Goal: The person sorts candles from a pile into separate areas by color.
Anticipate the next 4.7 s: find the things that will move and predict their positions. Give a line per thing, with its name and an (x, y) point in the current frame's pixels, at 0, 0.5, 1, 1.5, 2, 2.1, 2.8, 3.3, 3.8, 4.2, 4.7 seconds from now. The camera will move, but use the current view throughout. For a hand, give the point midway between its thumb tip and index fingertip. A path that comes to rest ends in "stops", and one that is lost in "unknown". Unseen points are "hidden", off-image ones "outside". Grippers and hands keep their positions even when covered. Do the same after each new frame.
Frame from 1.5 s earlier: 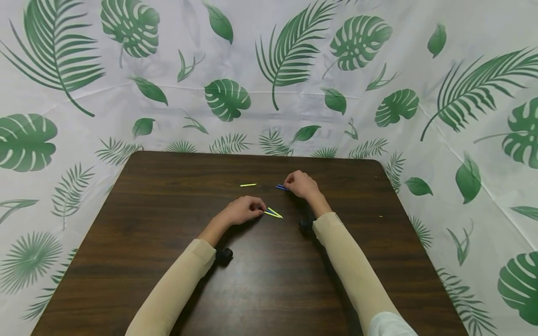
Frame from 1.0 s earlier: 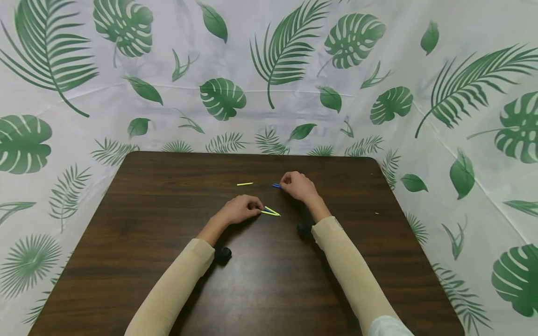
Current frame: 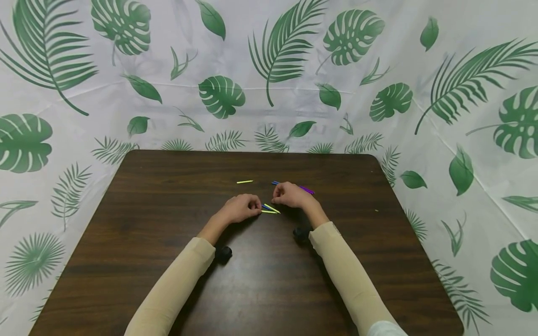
yellow candle: (269, 212) (266, 213) (260, 205) (247, 179) (244, 177) (244, 177) (246, 181) stops
left hand: (263, 211) (260, 212) (252, 205) (240, 182) (237, 180) (237, 180) (238, 181) (250, 183) (269, 200) (272, 205) (271, 204)
right hand: (276, 200) (277, 200) (274, 207) (272, 207) (278, 212) (279, 212) (281, 212) (280, 212) (280, 210) stops

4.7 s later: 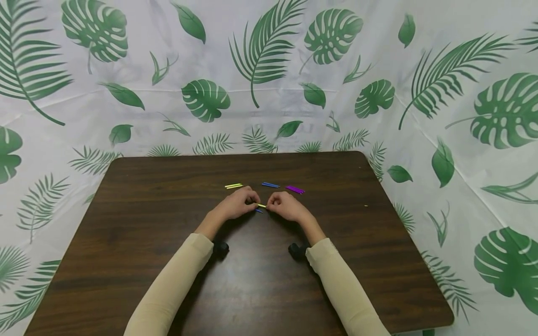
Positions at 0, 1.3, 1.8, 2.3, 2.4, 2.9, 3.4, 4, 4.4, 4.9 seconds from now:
yellow candle: (261, 205) (243, 188) (234, 188) stops
blue candle: (257, 211) (251, 211) (250, 210) (250, 210) (251, 210) (250, 210) (249, 210) (249, 209) (256, 197) (266, 188)
left hand: (261, 206) (242, 189) (230, 184) (229, 184) (230, 184) (231, 185) (232, 187) (233, 188) (242, 203) (241, 206)
right hand: (270, 207) (266, 217) (261, 215) (259, 211) (260, 210) (259, 210) (258, 210) (259, 208) (265, 196) (275, 182)

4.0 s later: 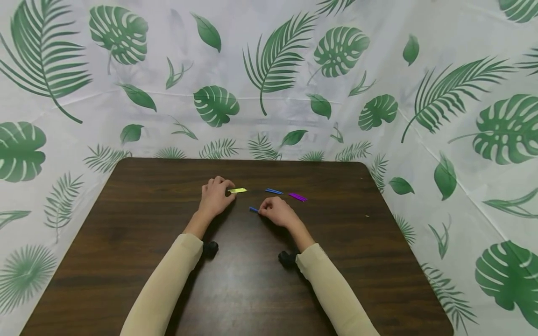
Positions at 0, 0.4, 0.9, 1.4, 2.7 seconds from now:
blue candle: (255, 211) (262, 200) (272, 192) stops
left hand: (238, 191) (246, 206) (245, 209) stops
right hand: (262, 212) (269, 201) (279, 188) (279, 187) (276, 192)

